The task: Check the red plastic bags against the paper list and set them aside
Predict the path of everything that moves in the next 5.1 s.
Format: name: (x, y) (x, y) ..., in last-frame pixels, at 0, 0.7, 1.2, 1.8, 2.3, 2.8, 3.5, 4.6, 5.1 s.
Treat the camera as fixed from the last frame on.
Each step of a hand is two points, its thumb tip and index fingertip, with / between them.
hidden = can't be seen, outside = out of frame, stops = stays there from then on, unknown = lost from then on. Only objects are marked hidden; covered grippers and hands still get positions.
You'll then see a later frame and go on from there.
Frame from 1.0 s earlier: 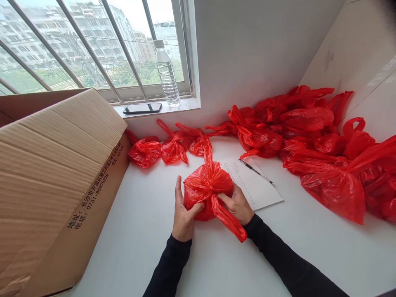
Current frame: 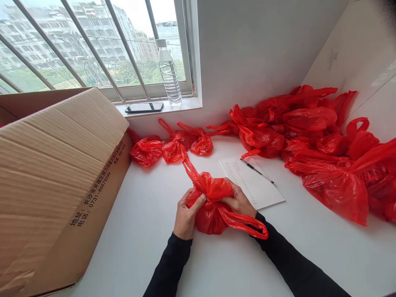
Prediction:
knotted red plastic bag: (211, 202) (211, 196) (212, 194) (214, 188) (207, 185) (206, 191) (163, 184) (194, 203) (226, 226)
left hand: (205, 195)/(204, 191) (207, 198)/(199, 182) (208, 201)/(193, 178) (211, 201)/(203, 179) (203, 197)/(195, 181) (207, 202)/(197, 183) (168, 194)/(152, 180) (180, 173)/(177, 177) (210, 224)/(212, 203)
right hand: (215, 195)/(214, 187) (221, 182)/(217, 178) (225, 180)/(220, 175) (228, 179)/(225, 172) (223, 181)/(220, 175) (219, 185)/(217, 180) (214, 192)/(210, 179) (220, 192)/(217, 201) (239, 176)/(233, 183)

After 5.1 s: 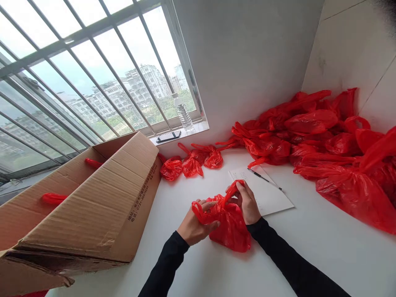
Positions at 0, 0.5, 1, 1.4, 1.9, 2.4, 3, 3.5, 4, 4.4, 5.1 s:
knotted red plastic bag: (229, 224) (206, 198) (163, 166) (170, 181) (164, 187) stops
knotted red plastic bag: (359, 196) (359, 196) (359, 196) (359, 196) (359, 196) (359, 196) (294, 178) (209, 202) (225, 207) (223, 211) (225, 214)
left hand: (217, 222)/(219, 206) (199, 194)/(198, 196) (156, 164)/(151, 165) (171, 189)/(164, 179) (193, 195)/(187, 185) (196, 198)/(197, 191) (197, 203)/(199, 201) (195, 195)/(202, 194) (211, 201)/(213, 193) (212, 203)/(212, 208) (210, 199)/(215, 200)
right hand: (237, 182)/(234, 188) (241, 180)/(239, 178) (236, 182)/(234, 181) (234, 183)/(232, 183) (232, 179)/(230, 179) (325, 180)/(342, 170) (294, 169)/(296, 164) (222, 182)/(214, 187) (219, 197)/(221, 193) (219, 198)/(219, 194) (222, 197)/(225, 200)

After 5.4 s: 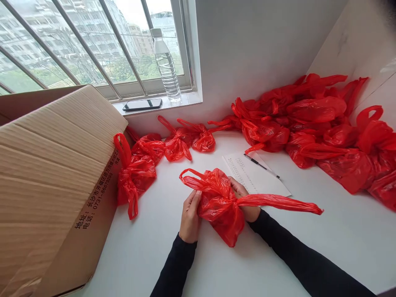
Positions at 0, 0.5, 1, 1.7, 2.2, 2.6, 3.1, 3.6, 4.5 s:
knotted red plastic bag: (220, 205) (220, 199) (218, 204) (212, 201) (209, 205) (218, 199) (210, 202) (210, 198) (204, 194)
left hand: (203, 191)/(207, 188) (211, 193)/(212, 186) (207, 190)/(209, 186) (206, 194)/(203, 186) (199, 191)/(204, 193) (221, 211)/(215, 189) (209, 193)/(210, 191) (208, 200)/(207, 195) (206, 196)/(204, 186)
right hand: (223, 184)/(220, 186) (224, 182)/(221, 177) (222, 183)/(215, 182) (217, 189)/(214, 177) (217, 192)/(213, 177) (224, 182)/(223, 176) (223, 183)/(219, 176) (220, 189)/(218, 175) (216, 193)/(215, 183)

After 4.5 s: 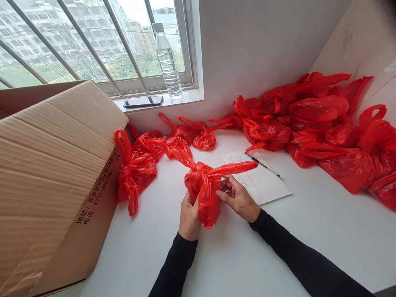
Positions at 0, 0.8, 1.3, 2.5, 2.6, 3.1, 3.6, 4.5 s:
knotted red plastic bag: (205, 191) (205, 195) (206, 191) (208, 193) (205, 192) (203, 186) (203, 182) (193, 191)
left hand: (207, 194)/(205, 184) (212, 196)/(207, 191) (210, 195)/(207, 186) (219, 202)/(210, 183) (214, 198)/(207, 182) (210, 197)/(199, 182) (207, 193)/(197, 180) (178, 191)/(154, 183)
right hand: (217, 191)/(216, 181) (215, 201)/(209, 183) (218, 192)/(210, 188) (217, 191)/(213, 186) (219, 188)/(215, 183) (218, 192)/(215, 180) (220, 190)/(215, 177) (213, 201)/(205, 189)

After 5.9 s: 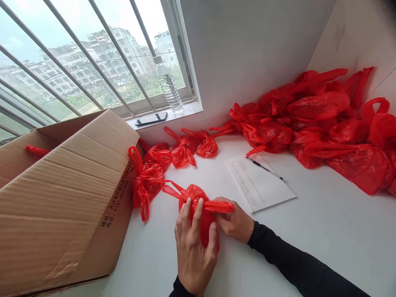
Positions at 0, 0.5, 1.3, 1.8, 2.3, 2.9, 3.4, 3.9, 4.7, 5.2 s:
knotted red plastic bag: (200, 211) (175, 169) (172, 176) stops
knotted red plastic bag: (306, 148) (306, 148) (306, 148) (306, 148) (294, 152) (238, 188) (213, 214) (217, 211) (214, 208) (220, 201)
left hand: (207, 223)/(197, 200) (184, 185)/(178, 173) (184, 189)/(183, 181) (181, 191)/(178, 181) (179, 192)/(178, 182) (203, 196)/(211, 188) (205, 201)/(204, 186) (210, 207)/(211, 192) (210, 204)/(206, 188) (211, 201)/(203, 185)
right hand: (215, 213)/(210, 219) (220, 197)/(214, 196) (237, 176)/(227, 175) (292, 161)/(290, 153) (295, 161)/(300, 163) (251, 199)/(251, 194) (218, 187)/(215, 183) (225, 185)/(219, 183) (221, 191)/(214, 181) (234, 181)/(223, 183)

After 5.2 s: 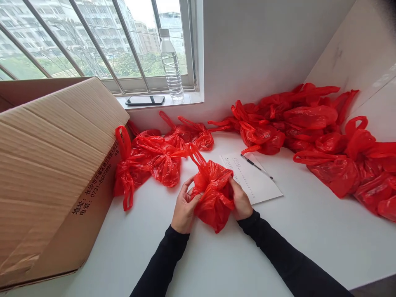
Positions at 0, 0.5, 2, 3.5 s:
knotted red plastic bag: (213, 195) (212, 192) (199, 187) (206, 206)
left hand: (205, 193)/(196, 177) (208, 197)/(205, 182) (196, 189)/(186, 178) (198, 188)/(198, 186)
right hand: (229, 176)/(217, 177) (225, 176)/(214, 175) (211, 194)/(207, 176) (215, 186)/(208, 187)

